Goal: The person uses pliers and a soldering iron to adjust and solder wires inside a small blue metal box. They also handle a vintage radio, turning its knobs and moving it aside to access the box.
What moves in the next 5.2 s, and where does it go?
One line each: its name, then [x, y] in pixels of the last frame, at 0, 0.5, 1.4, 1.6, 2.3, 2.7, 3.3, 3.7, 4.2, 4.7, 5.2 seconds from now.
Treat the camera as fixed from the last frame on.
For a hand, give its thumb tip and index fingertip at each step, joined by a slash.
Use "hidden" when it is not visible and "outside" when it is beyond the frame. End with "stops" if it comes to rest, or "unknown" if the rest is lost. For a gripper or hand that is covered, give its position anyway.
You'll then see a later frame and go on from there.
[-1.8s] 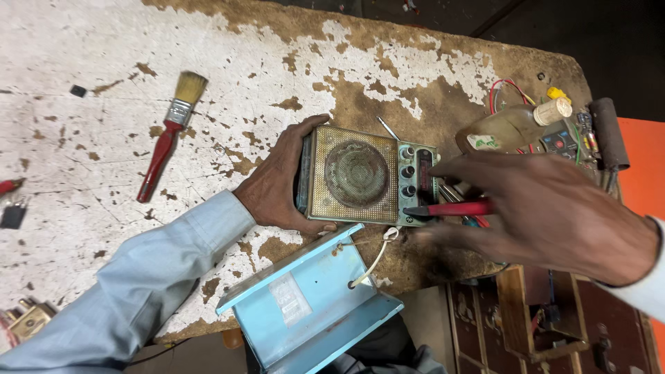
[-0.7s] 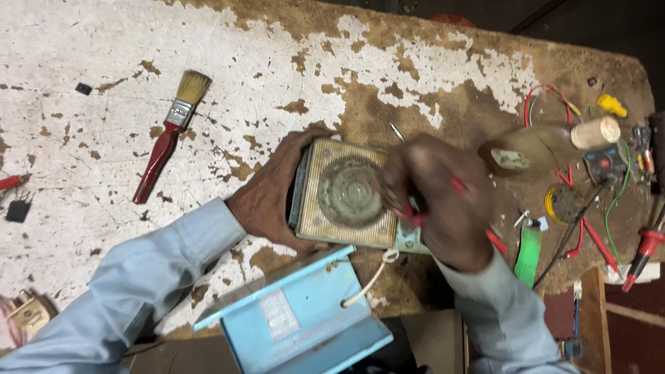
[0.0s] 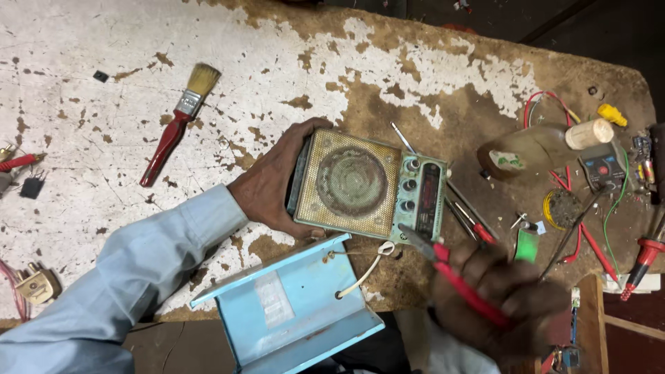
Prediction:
red-handled pliers: [453, 272] [426, 210] [454, 230] [449, 218] [420, 253] [466, 199] [441, 210] [391, 254] [490, 222] [457, 223] [457, 241]
right hand: [545, 331]/[516, 302] [420, 172]/[423, 173] [530, 265]/[488, 221] [505, 261]/[475, 216] [427, 271]/[408, 266] [485, 223]/[445, 228] [529, 187]/[490, 215] [345, 251]/[342, 253] [612, 212]/[548, 216] [506, 212]/[455, 212] [558, 291]/[521, 278]

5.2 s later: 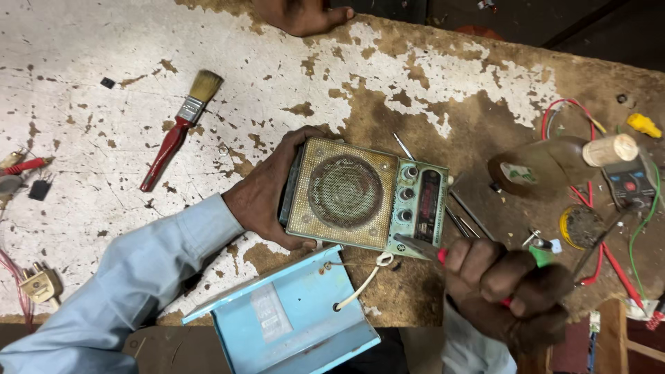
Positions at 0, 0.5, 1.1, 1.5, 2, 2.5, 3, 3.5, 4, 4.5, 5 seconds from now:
vintage green radio with gold speaker grille: [364, 197] [370, 196] [369, 188] [362, 178] [364, 182] [366, 188] [357, 174] [358, 175] [364, 162] stops
red-handled pliers: [453, 261] [421, 225] [461, 268] [410, 231] [492, 237] [467, 251] [447, 224] [523, 312] [504, 216] [446, 261] [446, 261]
left hand: [309, 247]/[318, 128] [312, 245]/[318, 131] [313, 246]/[323, 132] [313, 236]/[317, 122] [314, 239]/[320, 123] [313, 239]/[322, 125] [315, 236]/[307, 121] [309, 239]/[317, 126] [264, 308]/[251, 244] outside/[404, 309] [444, 320]/[378, 252]
right hand: [559, 323]/[519, 305] [411, 184]/[401, 202] [571, 302]/[523, 284] [417, 245]/[406, 227] [617, 228]/[555, 247] [508, 290]/[479, 251] [456, 192]/[471, 208] [449, 307]/[462, 269] [490, 194]/[496, 194] [493, 189]/[489, 179] [409, 253]/[410, 240]

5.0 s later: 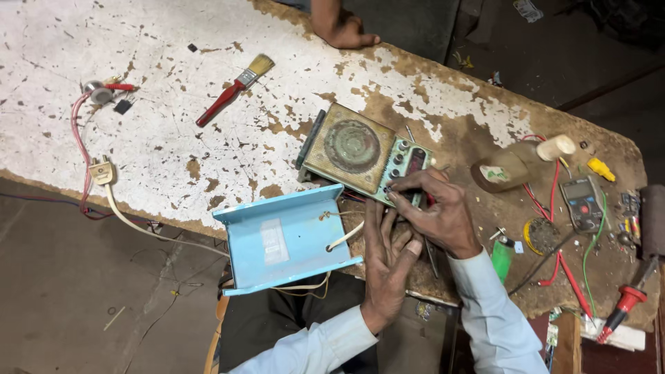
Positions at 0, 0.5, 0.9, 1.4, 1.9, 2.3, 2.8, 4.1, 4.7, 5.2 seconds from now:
vintage green radio with gold speaker grille: [364, 156] [372, 160] [376, 161] [376, 161] [378, 160] [372, 162] [359, 164] [350, 153] [352, 154] [359, 160]
left hand: [416, 244]/[371, 198] [404, 232]/[370, 191] [404, 231]/[377, 191] [404, 227]/[385, 190] [393, 212]/[390, 197] [385, 206]/[385, 194] [385, 204]/[383, 190] [376, 199]/[375, 187] [375, 198]/[375, 185] [386, 201]/[377, 185]
right hand: [396, 198]/[398, 186] [396, 197]/[399, 188] [398, 202]/[397, 190] [399, 202]/[392, 183] [403, 204]/[390, 186] [400, 197]/[388, 187] [399, 188]/[391, 183] [390, 199]/[394, 185] [458, 208]/[464, 192] [421, 229]/[442, 201]

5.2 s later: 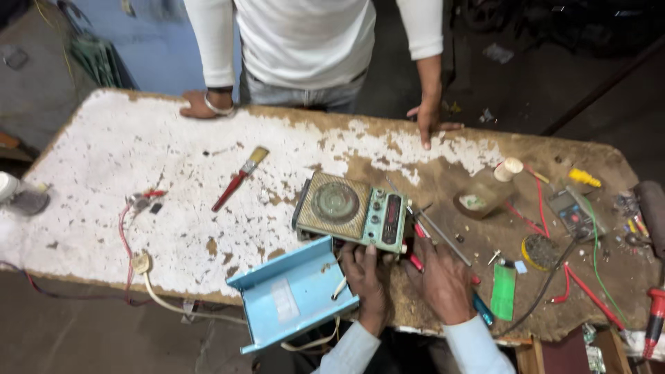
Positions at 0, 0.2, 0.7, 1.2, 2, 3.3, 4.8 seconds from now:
vintage green radio with gold speaker grille: [350, 212] [350, 210] [346, 212] [342, 203] [345, 208] [361, 199] [370, 206]
red-handled pliers: [418, 255] [422, 258] [464, 257] [393, 207] [371, 202] [406, 233] [406, 231]
left hand: [369, 245]/[360, 233] [369, 250]/[363, 235] [363, 243]/[364, 231] [364, 240]/[364, 227] [383, 247]/[371, 230] [374, 250]/[368, 223] [383, 254]/[378, 240]
right hand: [410, 265]/[423, 235] [407, 266]/[427, 234] [492, 240]/[473, 214] [441, 210]/[404, 191] [402, 208]/[388, 197] [444, 250]/[409, 241] [426, 243]/[396, 226]

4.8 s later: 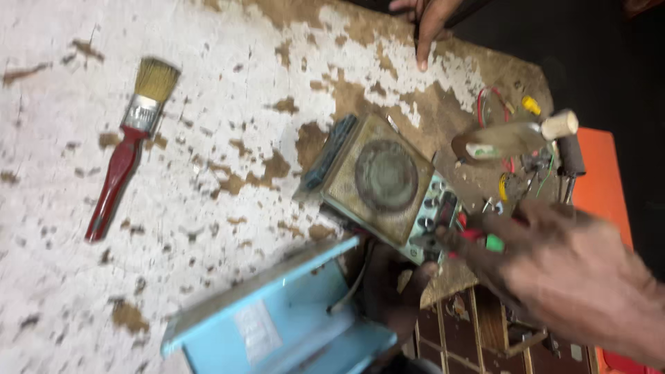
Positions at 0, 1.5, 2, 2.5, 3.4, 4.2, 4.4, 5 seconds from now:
vintage green radio with gold speaker grille: [393, 190] [364, 191] [376, 186] [369, 187] [375, 173] stops
red-handled pliers: [468, 236] [473, 218] [452, 233] stops
left hand: [433, 266]/[415, 242] [390, 252]/[369, 229] [380, 238]/[371, 222] [372, 232]/[363, 218] [385, 231]/[382, 215] [391, 232]/[388, 217] stops
right hand: [505, 256]/[450, 227] [495, 240]/[496, 211] [467, 224]/[471, 198] [460, 189]/[460, 174] [426, 240]/[419, 226] [426, 235]/[413, 226] [424, 235]/[410, 226] [422, 225]/[403, 223]

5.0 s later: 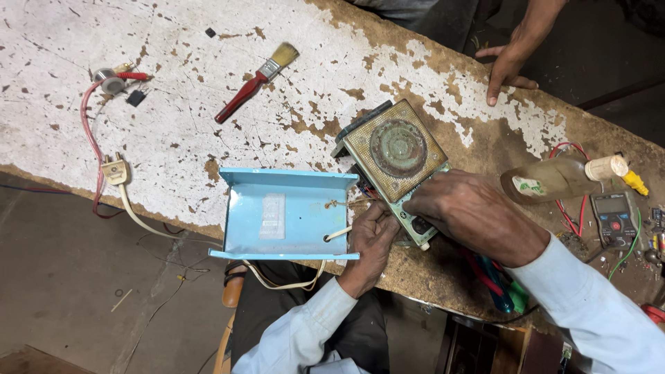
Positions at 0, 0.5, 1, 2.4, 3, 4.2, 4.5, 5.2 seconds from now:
left hand: [400, 218]/[402, 211] [398, 217]/[402, 211] [399, 216]/[399, 215] [397, 222]/[396, 205] [396, 219]/[390, 202] [397, 209]/[399, 193] [396, 211]/[397, 195] [398, 229]/[390, 207]
right hand: [422, 212]/[406, 206] [432, 194]/[405, 200] [430, 198]/[401, 203] [394, 208]/[413, 112] [408, 205]/[419, 115] [405, 209]/[424, 118] [409, 211]/[422, 123] [410, 222]/[396, 203]

